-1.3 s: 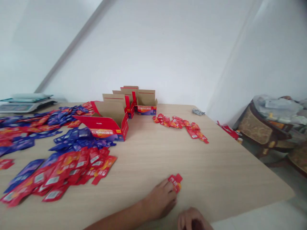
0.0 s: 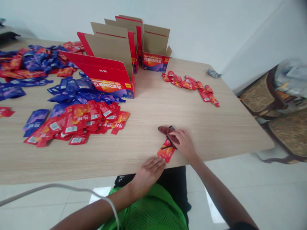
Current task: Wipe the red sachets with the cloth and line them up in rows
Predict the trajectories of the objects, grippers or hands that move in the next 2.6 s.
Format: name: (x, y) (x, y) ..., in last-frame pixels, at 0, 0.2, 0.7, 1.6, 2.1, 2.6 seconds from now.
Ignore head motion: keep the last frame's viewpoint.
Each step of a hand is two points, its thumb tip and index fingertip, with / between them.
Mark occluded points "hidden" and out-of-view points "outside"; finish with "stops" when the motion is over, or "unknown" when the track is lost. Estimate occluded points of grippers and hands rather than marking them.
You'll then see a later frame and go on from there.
dark brown cloth: (169, 134) (175, 132) (169, 128) (171, 126) (160, 150) (189, 124)
red sachet: (166, 151) (167, 150) (168, 149) (168, 149) (169, 143) (168, 149)
right hand: (172, 137)/(170, 134) (177, 135)/(176, 130) (174, 132)/(172, 129) (175, 130)/(174, 127) (162, 153)/(160, 151) (189, 126)/(191, 124)

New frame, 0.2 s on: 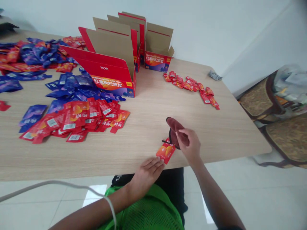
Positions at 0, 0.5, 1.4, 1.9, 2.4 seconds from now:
dark brown cloth: (176, 133) (169, 129) (171, 127) (159, 151) (189, 126)
red sachet: (166, 151) (167, 150) (167, 150) (169, 144) (167, 150)
right hand: (177, 137)/(177, 132) (174, 133)/(172, 130) (175, 131)/(174, 128) (162, 154)/(160, 152) (189, 128)/(191, 126)

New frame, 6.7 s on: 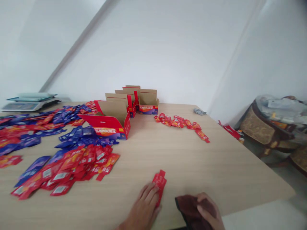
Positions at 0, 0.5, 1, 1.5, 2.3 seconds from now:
dark brown cloth: (193, 211) (194, 191) (144, 199) (155, 179) (144, 204)
red sachet: (159, 185) (152, 197) (152, 191) (153, 200) (154, 190)
left hand: (159, 205)/(162, 193) outside/(157, 225) outside/(154, 228) outside/(155, 227) outside/(153, 229)
right hand: (199, 204)/(200, 205) (198, 186)/(201, 183) (148, 203)/(145, 200) (156, 185)/(154, 181) (150, 206)/(146, 203)

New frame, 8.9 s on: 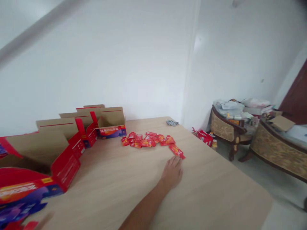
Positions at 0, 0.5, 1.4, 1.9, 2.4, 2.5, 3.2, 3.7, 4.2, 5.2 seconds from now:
red sachet: (177, 151) (172, 154) hidden hidden hidden hidden outside hidden hidden outside
left hand: (181, 171)/(181, 161) (187, 169)/(184, 160) unknown

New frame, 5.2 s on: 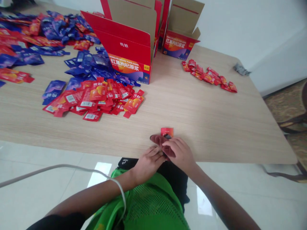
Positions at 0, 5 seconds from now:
red sachet: (167, 137) (179, 138)
left hand: (164, 161)/(167, 158) (175, 145)/(186, 140)

